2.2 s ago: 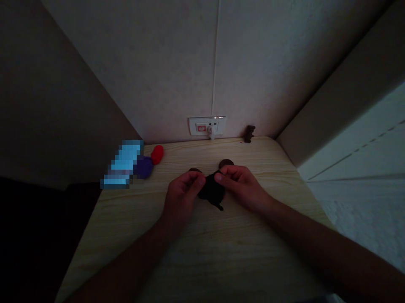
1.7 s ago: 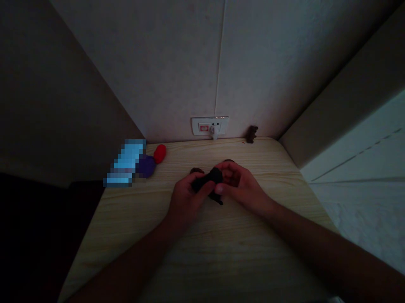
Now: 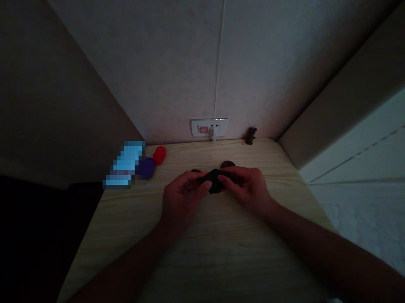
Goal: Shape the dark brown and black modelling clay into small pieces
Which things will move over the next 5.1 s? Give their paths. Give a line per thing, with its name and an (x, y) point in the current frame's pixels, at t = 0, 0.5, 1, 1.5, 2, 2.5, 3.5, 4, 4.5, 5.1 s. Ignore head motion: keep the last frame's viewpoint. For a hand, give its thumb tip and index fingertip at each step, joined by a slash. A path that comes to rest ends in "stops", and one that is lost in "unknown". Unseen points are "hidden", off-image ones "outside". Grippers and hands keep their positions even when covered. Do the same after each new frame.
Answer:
black modelling clay lump: (215, 180) (224, 178) (213, 178) (213, 182) (209, 180) (212, 179) (213, 177) (212, 179) (208, 178) (212, 184)
left hand: (211, 182)/(207, 175) (223, 191)/(219, 190) (219, 193)/(213, 194) (217, 188)/(210, 174) (209, 182)/(203, 174) (211, 178)/(210, 174) (210, 181)/(204, 174) (214, 184)/(209, 172) (209, 183)/(205, 178) (210, 182)/(210, 181)
right hand: (218, 180)/(215, 177) (225, 170)/(221, 167) (212, 188)/(208, 175) (212, 193)/(209, 176) (213, 188)/(214, 179) (215, 184)/(213, 169) (213, 187)/(212, 170) (216, 184)/(221, 173) (212, 188)/(215, 173) (213, 185)/(210, 180)

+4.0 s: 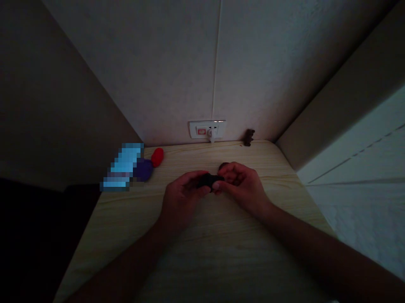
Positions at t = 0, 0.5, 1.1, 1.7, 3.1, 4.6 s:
black modelling clay lump: (209, 181) (206, 180) (209, 187) (214, 190) (212, 189) (211, 133)
left hand: (211, 186)/(207, 174) (207, 185)/(203, 180) (208, 185)/(208, 183) (212, 187)/(208, 179) (214, 190)/(212, 182) (188, 112)/(218, 99)
right hand: (213, 187)/(219, 175) (210, 190)/(213, 175) (210, 188)/(207, 182) (214, 183)/(212, 182) (209, 207)/(205, 190) (215, 96)/(201, 75)

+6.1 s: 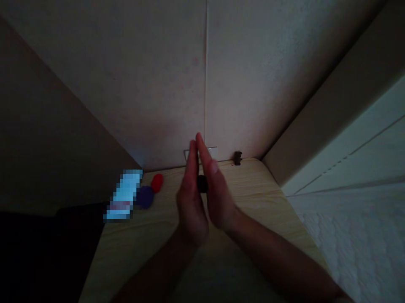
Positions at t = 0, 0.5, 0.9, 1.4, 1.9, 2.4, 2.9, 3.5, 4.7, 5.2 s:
black modelling clay lump: (202, 183) (218, 181) (200, 184) (215, 171) (210, 178) (184, 177) (206, 188) (186, 187) (184, 184) (219, 183)
left hand: (184, 165)/(200, 142) (209, 181)/(209, 151) unknown
right hand: (205, 165)/(196, 134) (236, 142)/(213, 122) (204, 160)/(196, 133) (259, 125)/(232, 122) (234, 132)/(221, 134) (231, 134)/(216, 139) (232, 136)/(215, 144) (234, 136)/(218, 145) (182, 191)/(185, 149) (228, 154)/(205, 129)

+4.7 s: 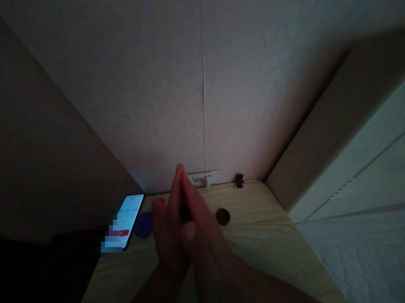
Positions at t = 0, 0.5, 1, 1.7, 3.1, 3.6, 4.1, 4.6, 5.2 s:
black modelling clay lump: (185, 213) (219, 213) (181, 210) (198, 195) hidden (217, 217) (212, 212) (202, 207) (171, 208)
right hand: (182, 223)/(186, 178) (226, 183)/(205, 158) (182, 212)/(163, 196) (200, 188)/(196, 194) (195, 185)/(175, 206) (216, 165)/(189, 193) (240, 160)/(223, 174) (209, 185)/(202, 198) (204, 182)/(195, 189)

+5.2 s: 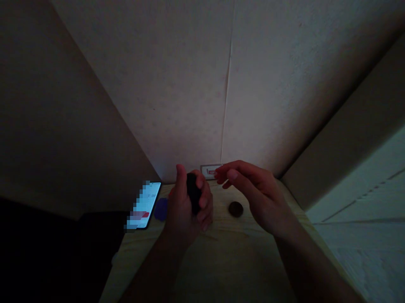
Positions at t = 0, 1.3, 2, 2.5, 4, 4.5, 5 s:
black modelling clay lump: (193, 193) (191, 186) (204, 186) (221, 198) (225, 243) stops
left hand: (180, 161)/(199, 188) (178, 161)/(198, 186) (194, 166)/(208, 173) (231, 206)/(227, 190) (225, 250)/(221, 232) stops
right hand: (226, 170)/(216, 177) (221, 173)/(216, 176) (217, 181)/(221, 176) (224, 222)/(220, 203) (227, 257)/(225, 234) (227, 258)/(226, 234) (228, 261)/(226, 238)

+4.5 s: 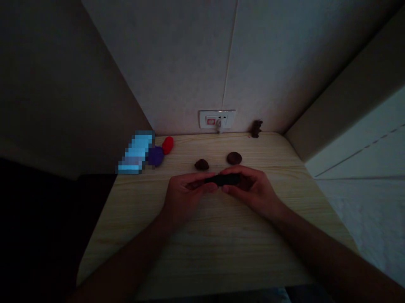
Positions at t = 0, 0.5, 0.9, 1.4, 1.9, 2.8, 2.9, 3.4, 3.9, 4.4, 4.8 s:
black modelling clay lump: (222, 179) (224, 181) (223, 183) (214, 186) (217, 187) (221, 195) (220, 195) (220, 193) stops
left hand: (219, 185)/(215, 174) (218, 184)/(218, 173) (218, 188)/(218, 175) (220, 192)/(219, 179) (218, 193)/(221, 180) (225, 200)/(228, 192) (227, 201)/(228, 194) (226, 199)/(228, 194) (222, 196)/(225, 189) (222, 198)/(228, 186) (220, 198)/(223, 188)
right hand: (221, 191)/(221, 173) (222, 194)/(222, 175) (222, 193)/(221, 179) (223, 193)/(223, 182) (227, 191)/(226, 181) (229, 189)/(231, 201) (227, 192)/(229, 202) (233, 181)/(231, 201) (233, 182)/(233, 200) (222, 195)/(232, 210) (226, 191)/(234, 209)

